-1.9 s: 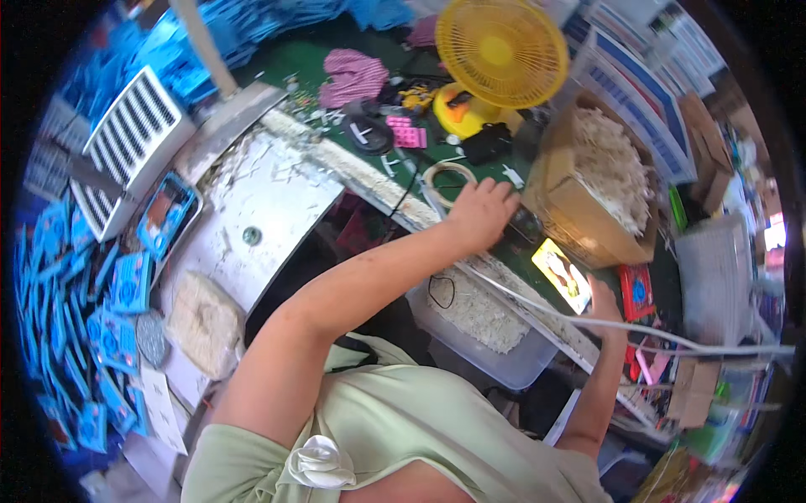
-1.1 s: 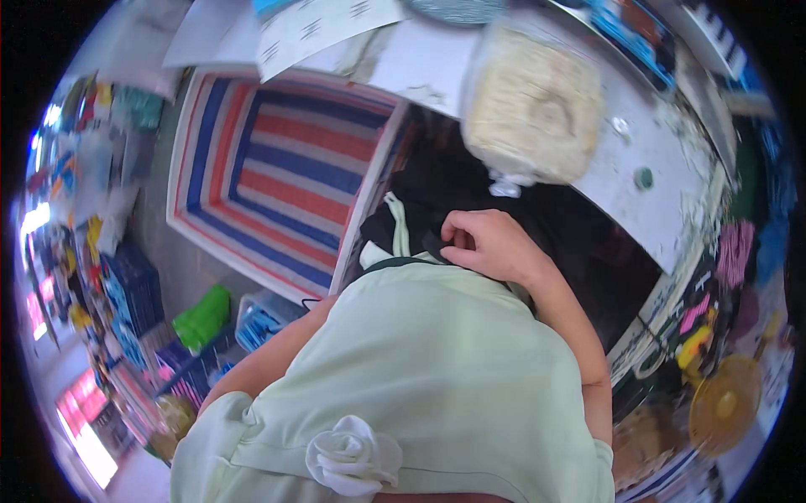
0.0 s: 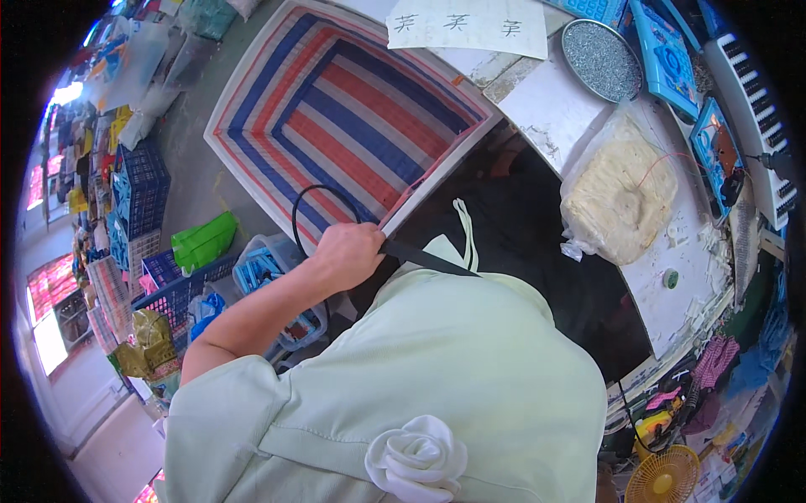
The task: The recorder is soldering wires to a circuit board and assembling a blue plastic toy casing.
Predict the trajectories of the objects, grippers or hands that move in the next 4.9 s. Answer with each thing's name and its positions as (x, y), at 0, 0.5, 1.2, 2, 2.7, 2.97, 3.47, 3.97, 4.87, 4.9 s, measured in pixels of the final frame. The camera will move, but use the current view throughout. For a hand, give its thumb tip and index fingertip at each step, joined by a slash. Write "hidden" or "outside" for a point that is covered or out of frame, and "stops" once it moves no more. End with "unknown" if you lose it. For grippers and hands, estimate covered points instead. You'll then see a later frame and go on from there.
left hand: (379, 257)/(374, 246) (386, 245)/(380, 236) (543, 351)/(580, 360) (533, 309)/(529, 297) (403, 223)/(398, 223) (418, 240)/(411, 243) (418, 252)/(417, 246) (436, 227)/(447, 216) (432, 249)/(442, 230) (434, 252)/(443, 231)
right hand: (559, 353)/(557, 355) (413, 244)/(411, 229) (545, 332)/(539, 343) (542, 325)/(546, 319) (544, 330)/(547, 319) (592, 311)/(583, 296) (497, 317)/(487, 309) (487, 267)/(468, 238) (498, 290)/(486, 270) (498, 289)/(486, 269)

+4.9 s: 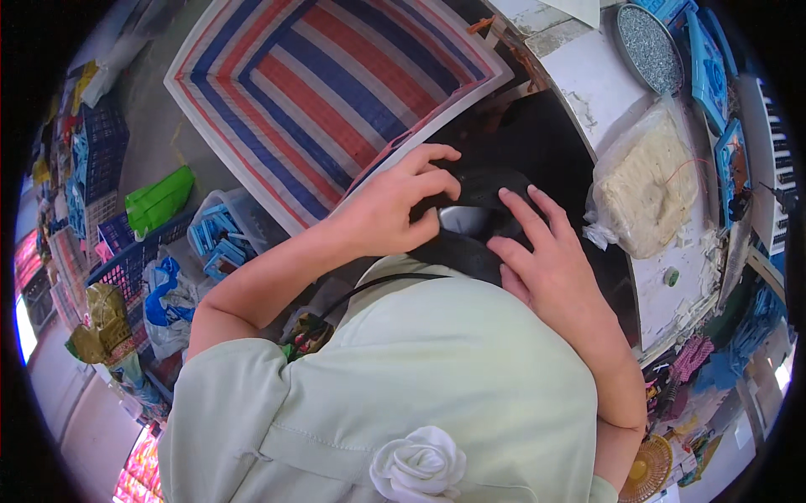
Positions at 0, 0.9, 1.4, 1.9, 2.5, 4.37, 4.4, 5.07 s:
left hand: (435, 220)/(450, 196) (502, 188)/(529, 183) (504, 188)/(531, 190) (495, 191)/(538, 196) (493, 210)/(518, 189) (487, 223)/(515, 167) (487, 222)/(515, 166) (485, 223)/(511, 173)
right hand: (510, 271)/(500, 247) (499, 276)/(509, 221) (503, 293)/(511, 236) (511, 283)/(521, 243) (507, 278)/(528, 233) (516, 280)/(542, 240) stops

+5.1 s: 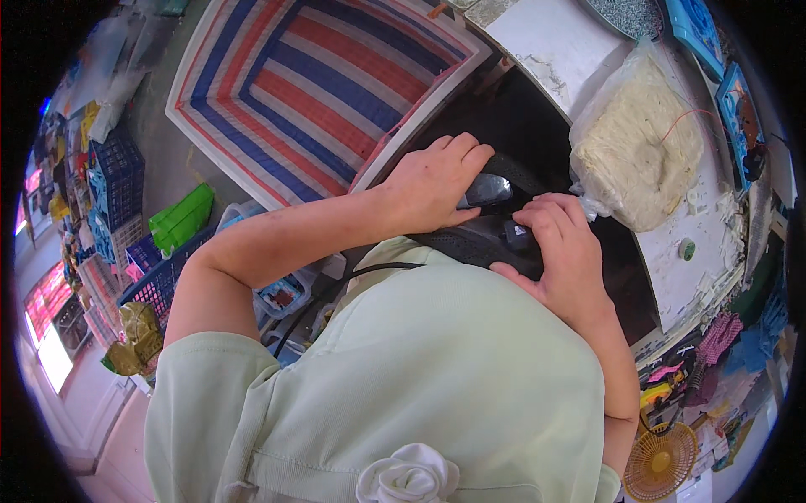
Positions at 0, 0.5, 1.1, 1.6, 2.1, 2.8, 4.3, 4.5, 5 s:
left hand: (471, 208)/(489, 153) (471, 208)/(490, 153) (470, 207)/(490, 153) (462, 209)/(483, 155) (437, 211)/(455, 157) (542, 179)/(550, 169) (355, 250)/(337, 243) (352, 248)/(341, 244) (521, 213)/(522, 182)
right hand: (501, 265)/(522, 220) (501, 263)/(522, 218) (501, 262)/(521, 216) (497, 263)/(513, 216) (524, 243)/(506, 203) (554, 229)/(537, 186) (482, 172)/(504, 179) (553, 206)/(561, 228) (553, 194)/(557, 212)

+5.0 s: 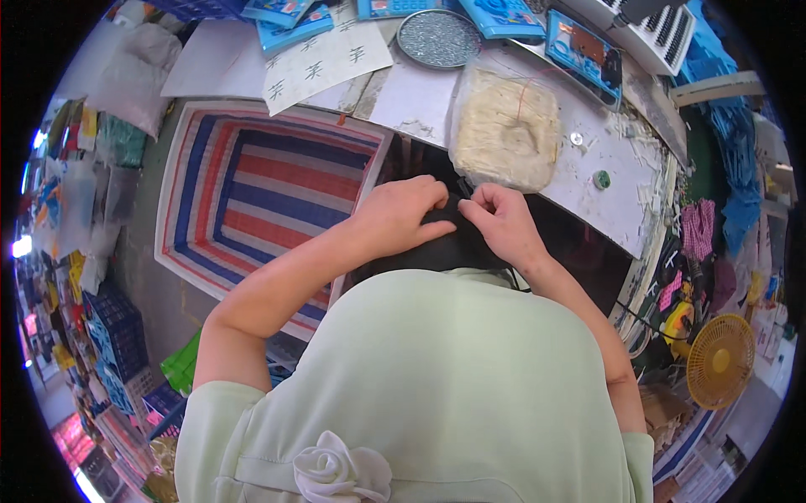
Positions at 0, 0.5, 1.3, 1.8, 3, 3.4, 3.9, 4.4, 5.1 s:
blue toy casing with circuit board: (584, 57) (584, 57) (584, 57) (584, 57) (584, 57) (584, 57) (582, 56) (600, 128) (515, 126)
left hand: (445, 229)/(436, 208) (408, 231)/(402, 218) (378, 231)/(372, 220) (378, 229)/(372, 219) unknown
right hand: (462, 205)/(475, 217) (506, 241)/(507, 248) (520, 316)/(522, 321) (522, 314)/(524, 317) (525, 298)/(533, 287) (550, 273)/(551, 250) (607, 72)/(622, 87) (633, 130)/(642, 133) (544, 117)/(556, 108)

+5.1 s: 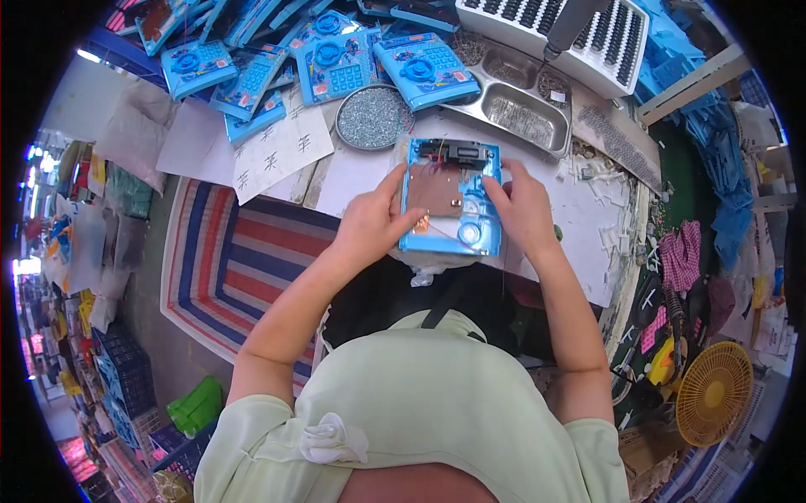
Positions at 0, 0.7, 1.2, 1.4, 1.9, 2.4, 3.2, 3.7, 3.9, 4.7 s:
blue toy casing with circuit board: (451, 196) (468, 194) (478, 187) (476, 194) (478, 193) (477, 188) (474, 209) (470, 203) (476, 197) (468, 203)
small black wheel: hidden hidden hidden hidden hidden hidden (627, 72) (531, 176) (489, 219) (487, 227)
left hand: (416, 217)/(401, 167) (434, 250)/(447, 224) (479, 245)/(489, 224) (460, 279)/(469, 268) (415, 277)/(408, 272) (424, 246)/(427, 231) (421, 254)/(431, 244) (418, 249)/(426, 238) stops
right hand: (482, 181)/(499, 167) (497, 190)/(513, 184) (505, 265)/(506, 208) (497, 253)/(500, 210) (433, 247)/(434, 226) (446, 244)/(447, 208) (617, 67)/(617, 61) (598, 109)/(597, 103) (502, 226)/(498, 210) (528, 210)/(531, 193)

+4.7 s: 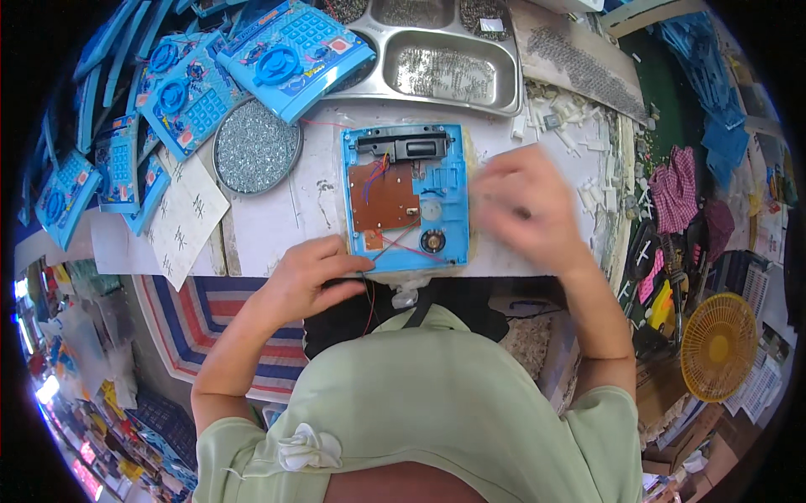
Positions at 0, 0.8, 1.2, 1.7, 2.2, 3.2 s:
white plastic latch: hidden (563, 185) (477, 244) (468, 265) (494, 265) (444, 209)
small metal spring: hidden hidden (444, 236) (441, 264) (467, 256) (417, 209)
left hand: (357, 287)/(366, 266) (499, 74)/(502, 63) (430, 232)/(442, 227) (435, 235)/(442, 220) (432, 190)/(432, 181) (413, 199)/(405, 193)
right hand: (484, 203)/(483, 183) (549, 191)/(558, 179) (496, 264)/(496, 251) (487, 284)/(483, 269) (494, 282)/(491, 259) (476, 225)/(469, 211)

